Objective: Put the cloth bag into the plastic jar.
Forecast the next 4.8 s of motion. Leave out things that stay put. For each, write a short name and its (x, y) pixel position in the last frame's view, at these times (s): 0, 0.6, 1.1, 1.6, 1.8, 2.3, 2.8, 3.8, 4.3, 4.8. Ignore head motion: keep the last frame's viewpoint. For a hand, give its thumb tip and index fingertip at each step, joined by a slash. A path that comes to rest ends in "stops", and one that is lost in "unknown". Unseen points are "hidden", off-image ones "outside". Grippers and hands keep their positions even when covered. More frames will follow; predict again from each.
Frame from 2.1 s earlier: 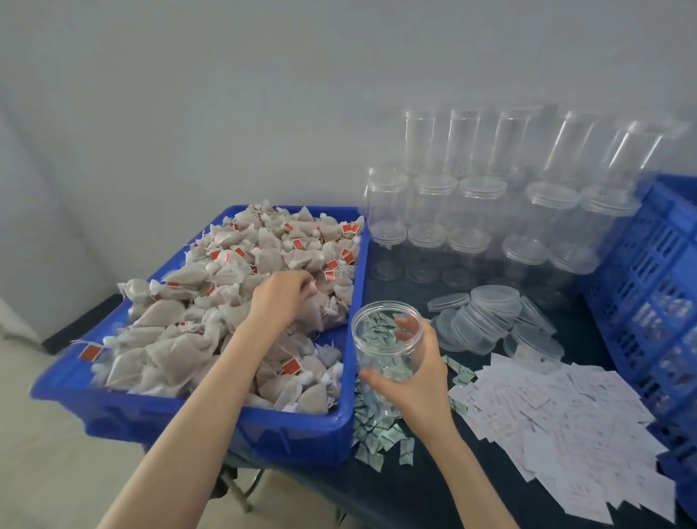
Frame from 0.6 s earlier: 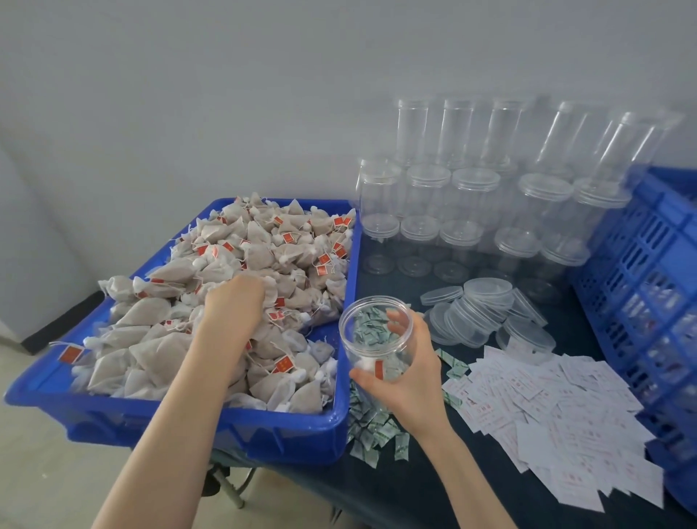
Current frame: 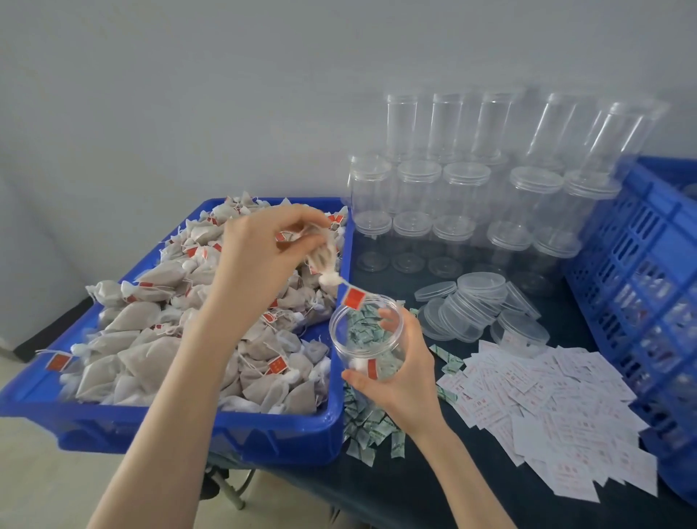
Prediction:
clear plastic jar: (368, 347) (381, 351) (376, 351) (383, 351) (382, 352) (393, 352) stops
cloth bag with red tag: (321, 255) (396, 367) (392, 373) (398, 372) (397, 373) hidden hidden hidden hidden hidden
cloth bag with red tag: hidden hidden (323, 376) (325, 310) (356, 270) (397, 362) (397, 363) hidden hidden hidden
cloth bag with red tag: hidden hidden hidden hidden hidden hidden (315, 355) (401, 340) (406, 354) (405, 356)
left hand: (321, 235)/(331, 219) (388, 323)/(399, 326) (326, 382)/(330, 371) (322, 290)/(328, 290) (345, 253)/(359, 242) (394, 341)/(412, 352) (319, 358)/(328, 346) (404, 335)/(410, 322) (360, 296)/(378, 290) (297, 334)/(306, 327)
right hand: (341, 374)/(380, 305) (349, 372)/(393, 305) (349, 383)/(387, 315) (353, 380)/(394, 315) (352, 381)/(393, 316) (359, 377)/(402, 312) (361, 383)/(401, 318) (359, 372)/(403, 309) (364, 374)/(404, 313) (365, 379)/(403, 316)

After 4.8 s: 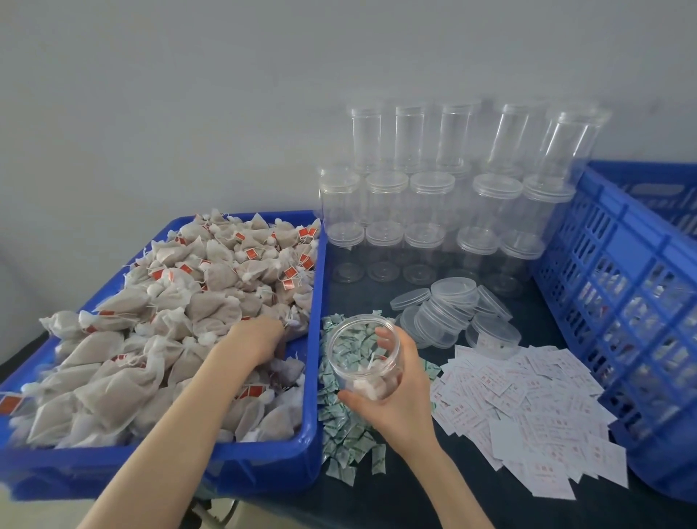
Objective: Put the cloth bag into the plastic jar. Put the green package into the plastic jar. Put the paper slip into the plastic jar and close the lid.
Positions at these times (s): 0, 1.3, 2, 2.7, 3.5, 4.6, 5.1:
clear plastic jar: (364, 363) (379, 366) (465, 363) (455, 381) (451, 387) (499, 374) (573, 380)
cloth bag with red tag: hidden (380, 364) (461, 363) (451, 379) (452, 382) (493, 367) (568, 376)
small green packet: hidden hidden hidden hidden (413, 338) (492, 390) (557, 399)
left hand: (271, 353)/(281, 345) (369, 356)/(387, 361) (398, 361)/(393, 331) (387, 368)/(387, 363) (414, 324)/(417, 324) (491, 333)/(502, 333) (492, 373)/(480, 368)
right hand: (338, 397)/(375, 328) (346, 398)/(388, 328) (429, 390)/(472, 334) (419, 410)/(464, 351) (422, 421)/(446, 367) (461, 396)/(506, 344) (520, 398)/(590, 353)

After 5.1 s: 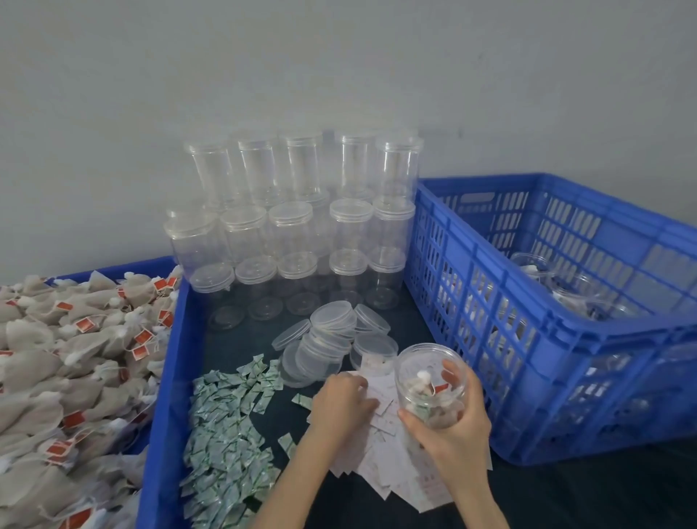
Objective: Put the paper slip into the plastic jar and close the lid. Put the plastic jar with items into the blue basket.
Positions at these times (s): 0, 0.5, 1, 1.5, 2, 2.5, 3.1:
clear plastic jar: (430, 388) (423, 392) (413, 390) (411, 390) (401, 374) (364, 345) (417, 199)
white printed paper slip: hidden (371, 379) (414, 375) (414, 384) (400, 377) (363, 343) (417, 197)
left hand: (374, 394)/(365, 391) (369, 376)/(369, 374) (407, 375)/(398, 359) (405, 373)/(418, 372) (415, 409)/(389, 314) (386, 363)/(342, 295) (362, 354)/(375, 345)
right hand: (392, 419)/(438, 359) (387, 424)/(430, 362) (380, 423)/(420, 359) (373, 427)/(414, 358) (369, 406)/(406, 344) (344, 363)/(354, 295) (399, 163)/(403, 140)

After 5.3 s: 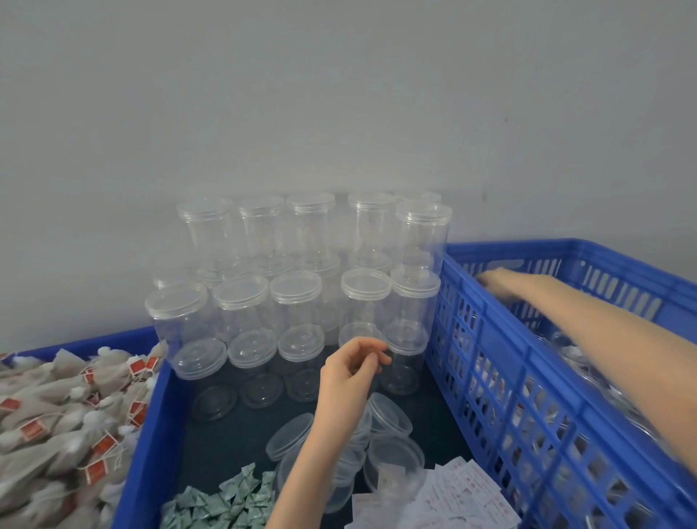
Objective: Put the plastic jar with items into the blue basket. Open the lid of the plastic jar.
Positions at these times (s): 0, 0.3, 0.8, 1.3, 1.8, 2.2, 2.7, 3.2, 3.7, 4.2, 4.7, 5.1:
clear plastic jar: (420, 240) (420, 240) (421, 241) (427, 240) (283, 393) outside (288, 491) outside outside outside outside outside
clear plastic lid: (424, 212) (424, 212) (424, 212) (430, 202) (252, 349) (255, 450) (283, 448) outside outside outside outside outside
left hand: (370, 357)/(387, 351) (356, 382)/(375, 376) (331, 440)/(349, 439) (324, 447)/(345, 444) (279, 354)/(227, 297) (285, 477)/(287, 404) (326, 455)/(258, 397) outside/(271, 441) outside/(248, 460) outside/(287, 487) outside/(267, 507) outside/(304, 495)
right hand: (476, 301)/(478, 298) (489, 216)/(483, 232) (390, 249)/(445, 225) (406, 243)/(456, 222) (280, 433)/(287, 347) outside/(264, 437) (246, 519)/(291, 455) outside outside/(310, 517) outside/(326, 509) outside outside

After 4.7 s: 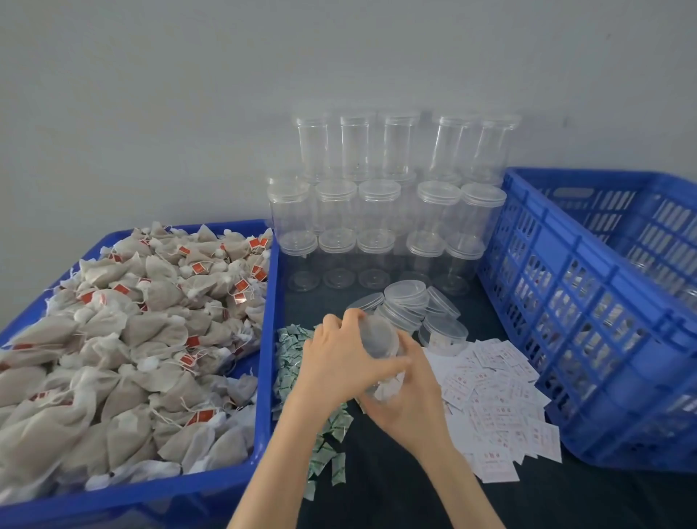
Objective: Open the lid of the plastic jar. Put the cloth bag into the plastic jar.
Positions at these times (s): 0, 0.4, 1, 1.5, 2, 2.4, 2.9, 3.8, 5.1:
clear plastic jar: (380, 363) (388, 363) (391, 361) (387, 364) (401, 357) (406, 355) (412, 358) (392, 364) (300, 391)
clear plastic lid: (375, 338) (382, 341) (386, 336) (384, 341) (384, 317) (373, 300) (360, 291) hidden hidden
left hand: (407, 357)/(367, 310) (396, 378)/(392, 306) (418, 362)/(379, 295) (405, 377)/(383, 311) (415, 318)/(361, 286) (394, 298)/(361, 285) (376, 290)/(347, 289) (372, 289)/(360, 282) (196, 382)/(211, 376)
right hand: (355, 389)/(382, 330) (365, 388)/(397, 333) (363, 388)/(397, 332) (361, 393)/(392, 336) (370, 376)/(411, 328) (379, 383)/(425, 327) (388, 388)/(424, 328) (369, 388)/(398, 334) (274, 443)/(313, 347)

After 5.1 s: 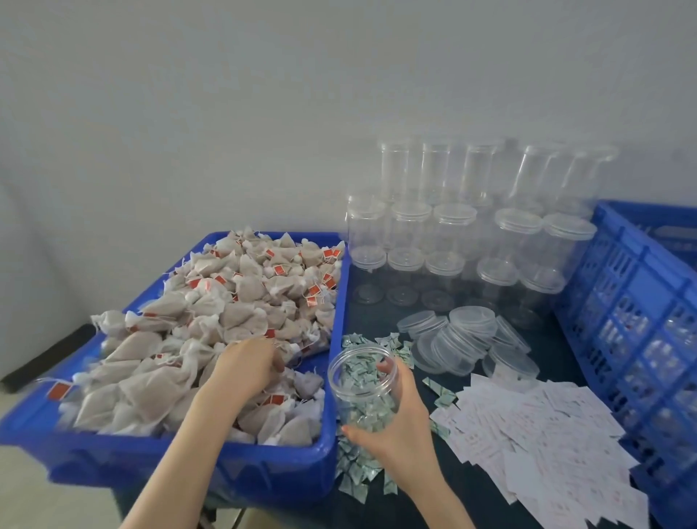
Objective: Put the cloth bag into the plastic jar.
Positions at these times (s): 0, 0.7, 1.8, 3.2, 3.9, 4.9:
clear plastic jar: (365, 393) (365, 389) (379, 380) (366, 385) (365, 383) (373, 381)
cloth bag with red tag: (283, 353) (292, 333) (379, 371) (368, 407) (368, 403) (376, 402)
cloth bag with red tag: hidden hidden hidden hidden (340, 297) (366, 362)
left hand: (272, 369)/(284, 367) (299, 330)/(305, 307) (392, 361)/(396, 361) (310, 375)/(309, 372) (334, 295)/(328, 277) (365, 352)/(351, 347)
right hand: (338, 436)/(380, 354) (336, 430)/(383, 349) (345, 414)/(390, 340) (336, 422)/(379, 351) (334, 420)/(380, 346) (345, 416)/(383, 350)

